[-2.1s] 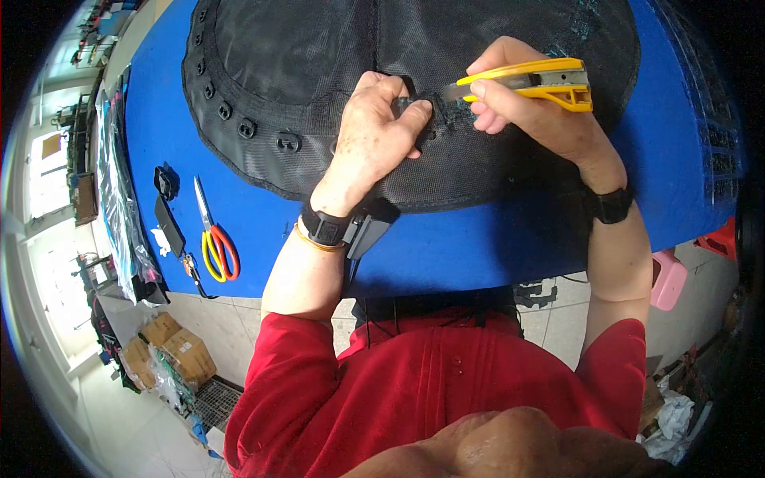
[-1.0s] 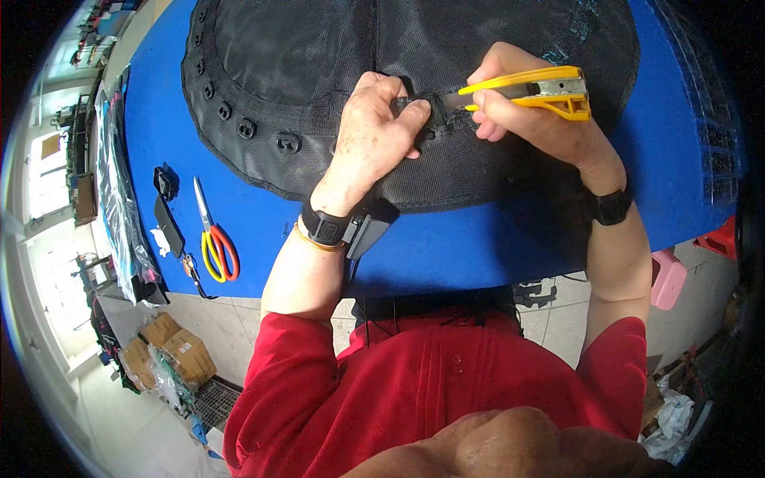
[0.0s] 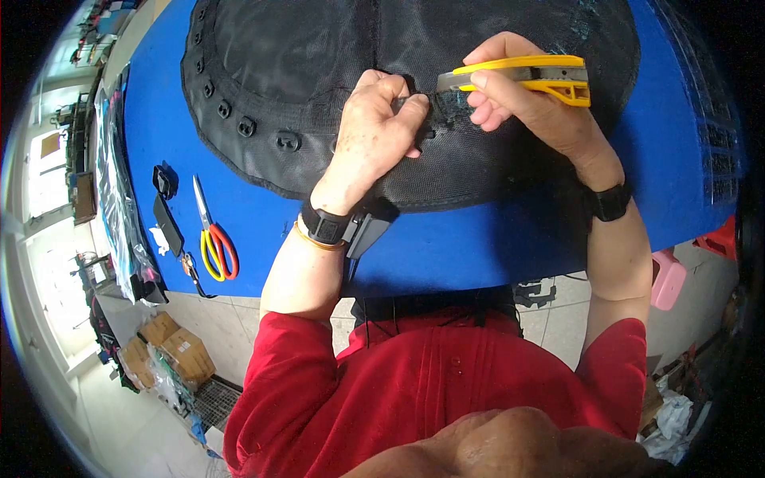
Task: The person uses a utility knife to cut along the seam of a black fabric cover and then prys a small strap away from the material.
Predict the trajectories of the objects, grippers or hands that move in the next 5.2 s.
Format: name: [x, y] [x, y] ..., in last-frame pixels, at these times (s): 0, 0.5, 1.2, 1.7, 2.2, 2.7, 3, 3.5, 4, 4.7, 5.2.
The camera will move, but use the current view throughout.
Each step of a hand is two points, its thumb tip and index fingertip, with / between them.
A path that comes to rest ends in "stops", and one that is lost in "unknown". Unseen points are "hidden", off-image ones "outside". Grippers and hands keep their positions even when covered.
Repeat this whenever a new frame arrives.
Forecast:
right hand: [481, 77]/[475, 68] [479, 82]/[469, 73] [478, 97]/[474, 90] [485, 106]/[482, 104] [489, 104]/[481, 99] [478, 97]/[474, 89] [488, 96]/[482, 90] [483, 76]/[476, 73] [487, 80]/[478, 75] [491, 89]/[484, 86] [488, 103]/[483, 103]

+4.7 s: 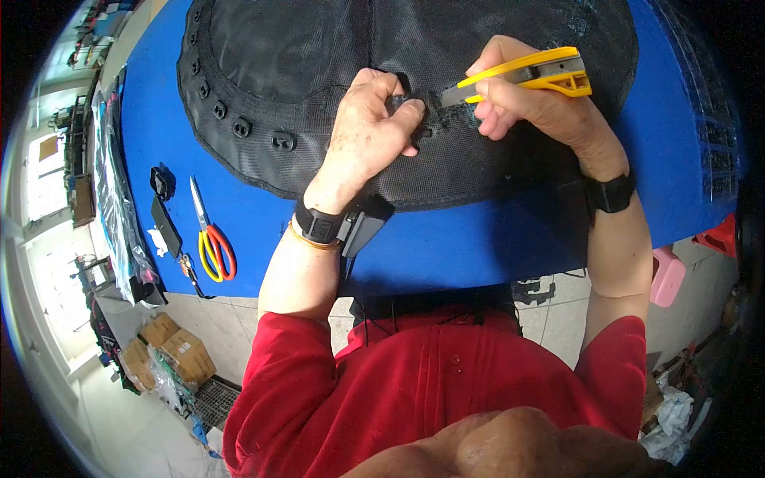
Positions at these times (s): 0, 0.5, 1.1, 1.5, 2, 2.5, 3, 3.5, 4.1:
yellow utility knife: [525, 76] [524, 82] [518, 82] [522, 90] [522, 93] [520, 77] [516, 79] [517, 88] [520, 89]
right hand: [486, 87]/[479, 84] [482, 101]/[478, 101] [474, 87]/[466, 81] [478, 102]/[471, 97] [481, 116]/[474, 110] [475, 79]/[469, 74] [467, 79]/[466, 72] [473, 90]/[466, 85] [477, 108]/[470, 104]

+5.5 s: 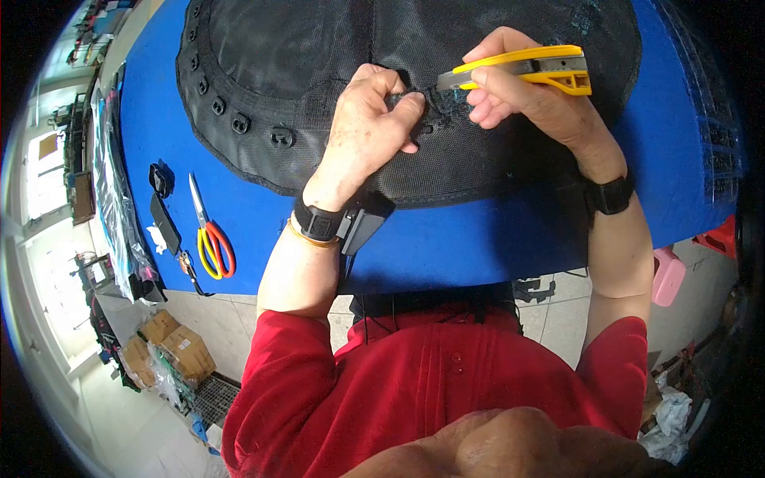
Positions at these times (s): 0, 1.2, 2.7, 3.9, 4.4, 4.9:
yellow utility knife: [524, 69] [530, 77] [523, 65] [541, 65] stops
left hand: [422, 96]/[408, 109] [420, 98]/[410, 109] [419, 99]/[410, 109] [418, 107]/[402, 113] [416, 108]/[403, 109] [389, 101]/[366, 93]
right hand: [482, 73]/[473, 68] [490, 89]/[479, 92] [483, 71]/[471, 68] [504, 82]/[495, 86] stops

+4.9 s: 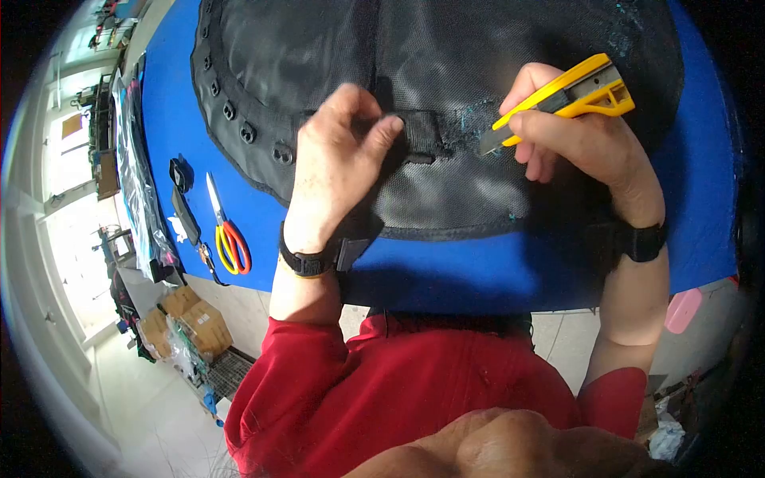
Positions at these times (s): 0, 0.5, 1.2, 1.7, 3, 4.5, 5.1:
small black fabric strap: [414, 129] [417, 115] [416, 113] [416, 136] [423, 133] [412, 136] [405, 140]
left hand: [396, 123]/[371, 114] [372, 98]/[372, 87] [370, 96]/[384, 86] [401, 132]/[367, 139] [391, 157]/[438, 130] [413, 153]/[376, 151] [401, 142]/[384, 142]
right hand: [515, 117]/[511, 117] [515, 121]/[510, 121] [511, 123]/[506, 123] [510, 121]/[507, 123] [510, 130]/[506, 128] stops

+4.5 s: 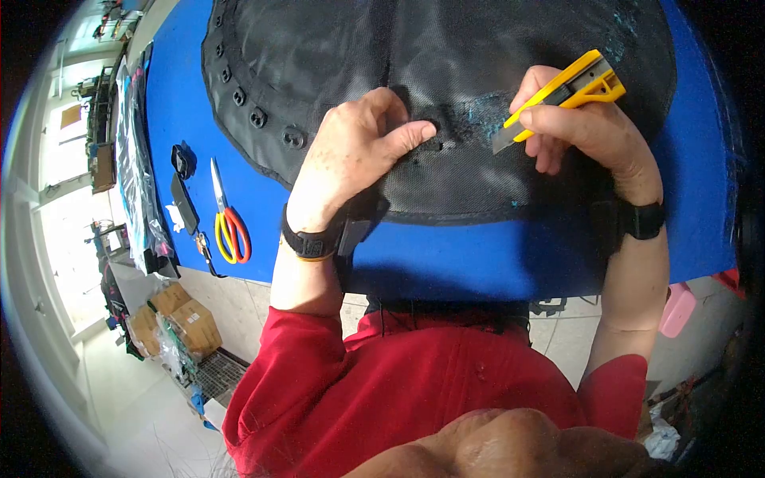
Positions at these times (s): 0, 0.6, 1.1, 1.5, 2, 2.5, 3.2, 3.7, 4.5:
yellow utility knife: [565, 93] [560, 96] [554, 97] [563, 124] [575, 176] [535, 210] [523, 208] [527, 216] [534, 223]
small black fabric strap: [428, 121] [421, 124] [426, 125] [430, 147] [439, 171] [431, 161] [431, 160] [430, 161] [437, 157]
left hand: [429, 136]/[392, 133] [417, 126]/[401, 126] [433, 125]/[404, 129] [432, 153]/[408, 166] [442, 172]/[420, 170] [442, 166]/[409, 176] [441, 167]/[410, 175] [441, 166]/[410, 174] [447, 163]/[424, 165]
right hand: [526, 116]/[520, 119] [522, 112]/[516, 117] [516, 111]/[509, 111] [524, 131]/[517, 130] [535, 172]/[529, 162] [493, 195]/[495, 162] [481, 194]/[482, 164] [486, 203]/[486, 179] [477, 208]/[487, 191]

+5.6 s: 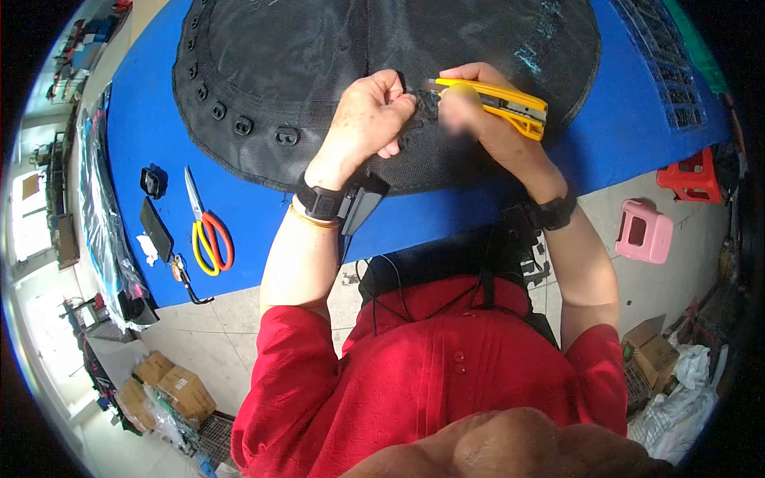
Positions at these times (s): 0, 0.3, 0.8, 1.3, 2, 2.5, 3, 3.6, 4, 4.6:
yellow utility knife: [493, 102] [494, 102] [505, 118] [503, 119] [508, 102] [496, 92] [497, 91] stops
right hand: [449, 97]/[446, 80] [448, 98]/[447, 82] [458, 119]/[457, 107] [456, 122]/[458, 111] [457, 94]/[457, 86] [448, 86]/[445, 82] [450, 87]/[445, 81] [452, 89]/[451, 88] [457, 80]/[452, 75] [452, 80]/[447, 74]

